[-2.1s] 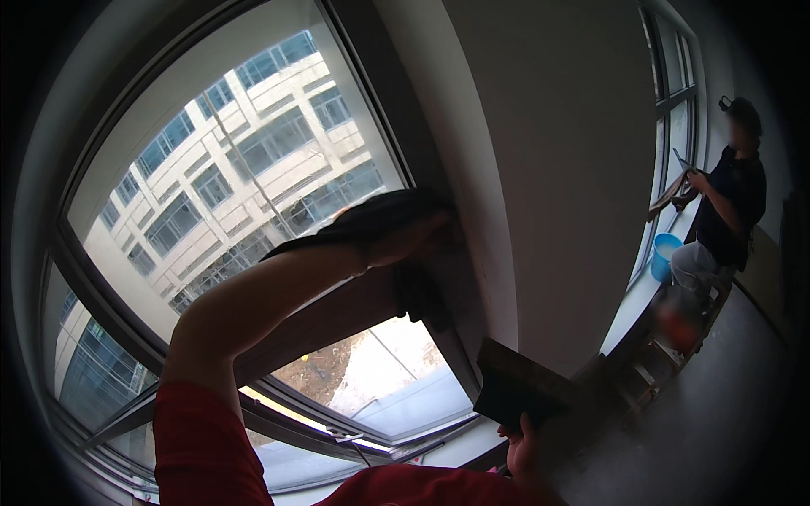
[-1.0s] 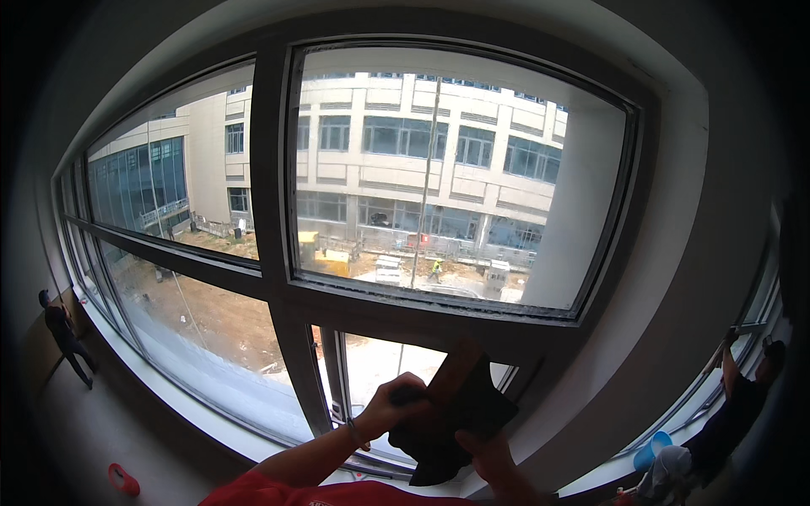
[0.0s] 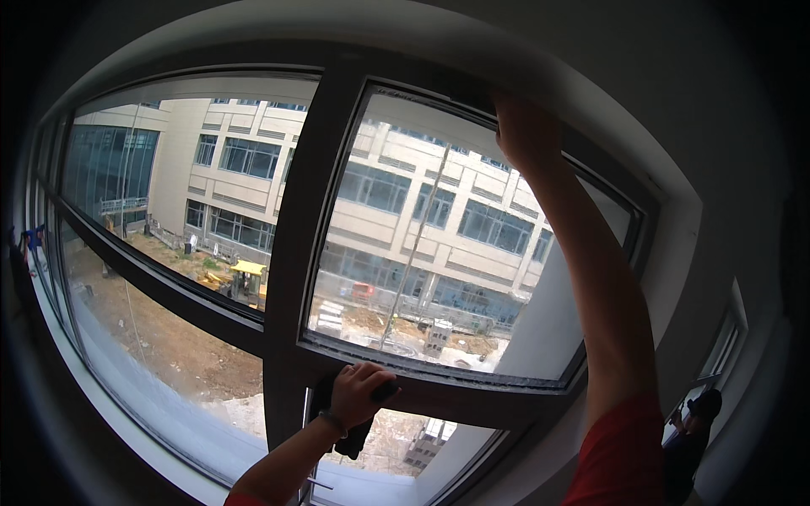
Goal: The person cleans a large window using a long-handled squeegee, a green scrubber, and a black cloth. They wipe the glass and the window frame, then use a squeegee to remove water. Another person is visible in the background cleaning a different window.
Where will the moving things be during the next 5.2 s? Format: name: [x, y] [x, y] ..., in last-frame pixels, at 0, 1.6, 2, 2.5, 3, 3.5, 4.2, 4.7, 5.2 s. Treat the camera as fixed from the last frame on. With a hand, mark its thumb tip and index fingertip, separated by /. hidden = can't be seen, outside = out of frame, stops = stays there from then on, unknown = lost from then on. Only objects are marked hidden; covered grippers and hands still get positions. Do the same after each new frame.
black cloth: [356, 415] [341, 409] [345, 416] [356, 417] [356, 416] [354, 419] [368, 461] [414, 457] [403, 387]
green-handled wide scraper: [475, 95] [365, 51] [367, 50] [415, 88] [408, 68] [404, 64] [423, 439] [443, 447] [500, 397]
left hand: [396, 389]/[390, 379] [401, 388]/[396, 378] [401, 390]/[395, 379] [397, 386]/[393, 376] [396, 387]/[394, 377] [394, 389]/[392, 377] [335, 385]/[366, 385] [416, 413]/[431, 404] [368, 339]/[408, 333]
right hand: [504, 123]/[487, 99] [373, 66]/[368, 60] [382, 69]/[374, 64] [447, 103]/[442, 100] [426, 84]/[414, 73] [418, 75]/[408, 61] [442, 453]/[441, 435] [455, 459]/[440, 437] [511, 412]/[493, 399]

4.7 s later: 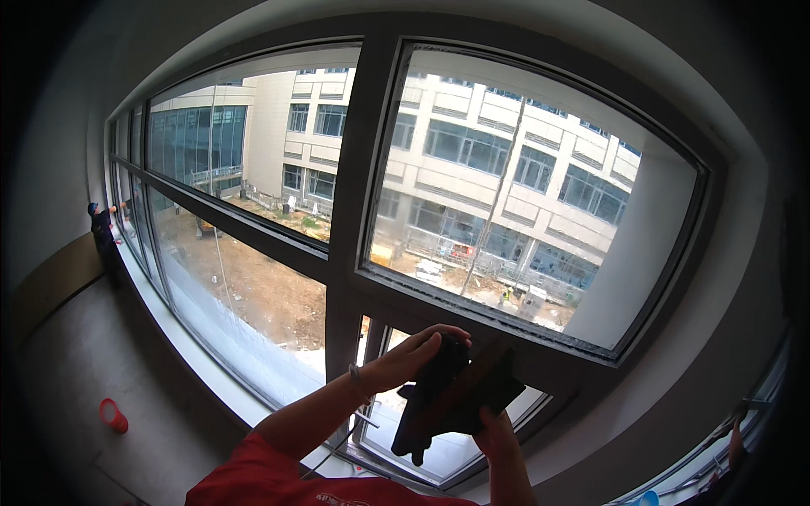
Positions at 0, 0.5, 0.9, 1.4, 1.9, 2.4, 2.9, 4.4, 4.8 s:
black cloth: [430, 386] [423, 306] [425, 146] [390, 110] [527, 127] [628, 242] [637, 259] [400, 417] [373, 426]
green-handled wide scraper: [475, 392] [542, 351] [550, 383] [532, 397] [551, 437] [552, 466] [555, 481] [690, 185] [607, 157]
left hand: [439, 340]/[462, 338] [394, 254]/[437, 256] [429, 80]/[418, 54] [412, 100]/[403, 85] [606, 119]/[592, 104] [695, 188]/[695, 175] [707, 183]/[704, 165] [390, 380]/[395, 378] [372, 399]/[374, 395]
right hand: [481, 407]/[476, 383] [549, 370]/[535, 353] [555, 401]/[548, 383] [538, 414]/[536, 402] [551, 450]/[553, 440] [548, 479]/[552, 470] [550, 495]/[555, 488] [674, 210]/[681, 205] [632, 174]/[623, 153]

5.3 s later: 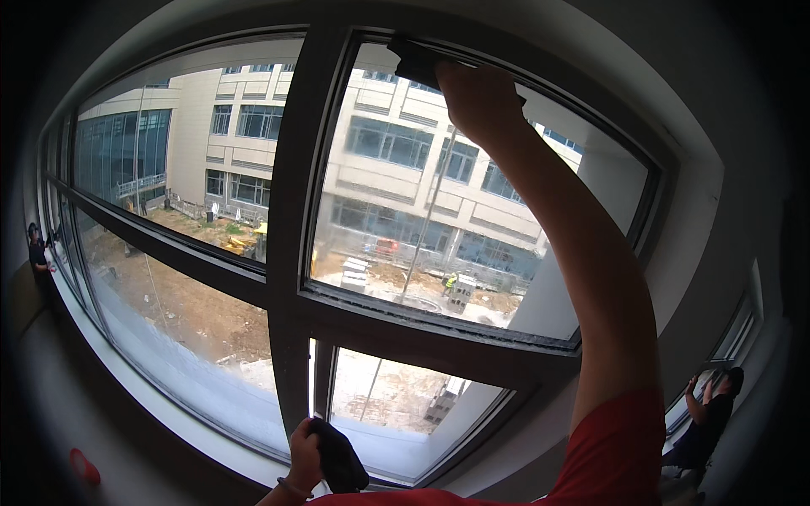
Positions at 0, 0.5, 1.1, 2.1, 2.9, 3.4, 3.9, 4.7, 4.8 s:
black cloth: [339, 458] [322, 456] [330, 472] [349, 471] [355, 490] [359, 493] [371, 491] [357, 484] [367, 484]
green-handled wide scraper: [437, 67] [387, 247] [456, 214] [526, 232] [489, 311] [541, 327] [477, 316] [504, 241] [424, 285]
left hand: [323, 437]/[324, 426] [317, 445]/[318, 436] [322, 461]/[327, 450] [344, 463]/[350, 454] [348, 481]/[352, 472] [348, 479]/[352, 468] [360, 482]/[366, 471] [351, 473]/[356, 463] [353, 475]/[357, 464]
right hand: [461, 92]/[458, 87] [403, 243]/[392, 224] [458, 250]/[460, 235] [534, 250]/[542, 240] [516, 315]/[521, 296] [565, 323]/[570, 307] [481, 338]/[482, 308] [496, 280]/[520, 244] [432, 304]/[425, 266]

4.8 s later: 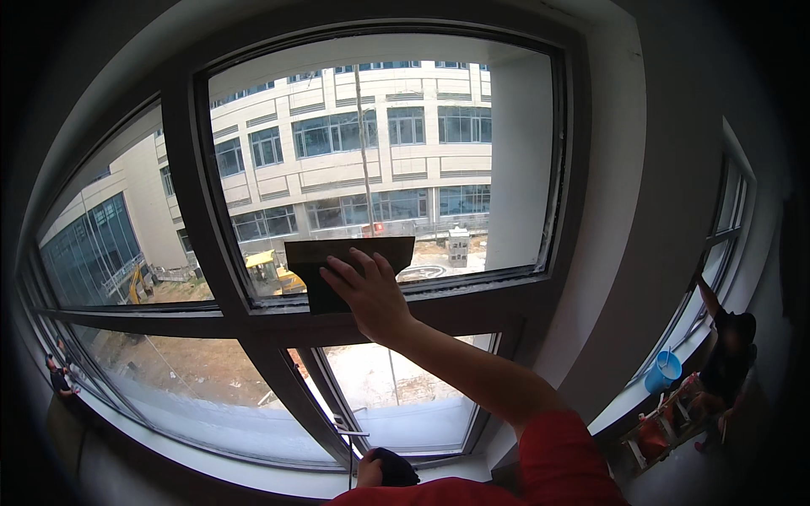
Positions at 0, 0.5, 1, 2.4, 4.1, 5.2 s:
black cloth: [396, 468] [387, 470] [233, 290] [484, 293] [377, 455] [467, 453]
green-handled wide scraper: [344, 268] [320, 278] [518, 360] [543, 408] outside [474, 482]
left hand: [379, 463]/[380, 451] [378, 466]/[380, 452] [240, 283]/[214, 247] [500, 296]/[504, 274] [366, 445]/[363, 432] [470, 477]/[484, 457]
right hand: [362, 283]/[335, 250] [355, 296]/[320, 277] [528, 385]/[538, 363] [531, 437]/[536, 429] outside [486, 438]/[469, 435]

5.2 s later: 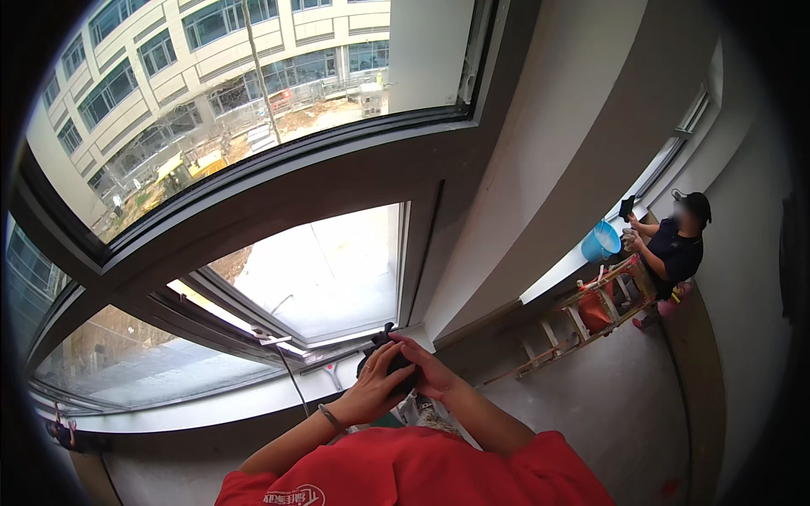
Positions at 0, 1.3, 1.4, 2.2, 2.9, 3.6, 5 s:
black cloth: [392, 363] [376, 137] [219, 200] [370, 191] [233, 257] [335, 389] [318, 337]
green-handled wide scraper: [405, 412] [405, 412] [405, 412] [405, 412] [405, 412] [405, 412] [423, 334]
left hand: [402, 393]/[413, 369] [336, 384]/[332, 366] [327, 343]/[325, 325] [301, 422]/[302, 417] [300, 424]/[301, 418] [324, 375]/[335, 375] [322, 341]/[315, 321]
right hand: [412, 343]/[392, 337] [373, 156]/[386, 142] [232, 236]/[228, 212] [361, 202]/[358, 183] [249, 260]/[241, 262] [370, 396]/[366, 366] [437, 356]/[439, 333]

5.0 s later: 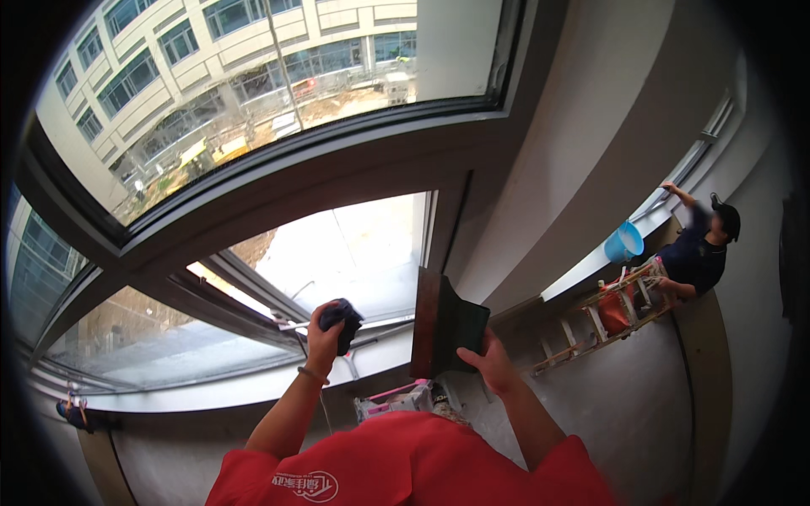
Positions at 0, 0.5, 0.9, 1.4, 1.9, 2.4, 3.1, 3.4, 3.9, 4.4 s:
black cloth: [339, 323] [386, 325] [436, 265] [473, 276] [455, 263] [411, 227] [454, 98] [488, 101] outside [434, 147]
green-handled wide scraper: [447, 326] [456, 201] [482, 177] [507, 174] [498, 172] [465, 166] [555, 326] [546, 344] [526, 336] [521, 335]
left hand: [343, 327]/[337, 306] [389, 345]/[345, 250] [449, 283]/[435, 192] [483, 296]/[459, 200] [469, 285]/[444, 190] [425, 230]/[404, 166] [431, 137]/[445, 79] [463, 115]/[491, 91] outside [418, 121]/[437, 101]
right hand: [459, 350]/[462, 326] [509, 214]/[486, 201] [524, 187]/[510, 170] [527, 171]/[530, 148] [511, 173]/[521, 151] [490, 165]/[502, 150] [562, 336]/[574, 328] [552, 357]/[566, 349] [537, 352]/[551, 343] [529, 343]/[536, 335]

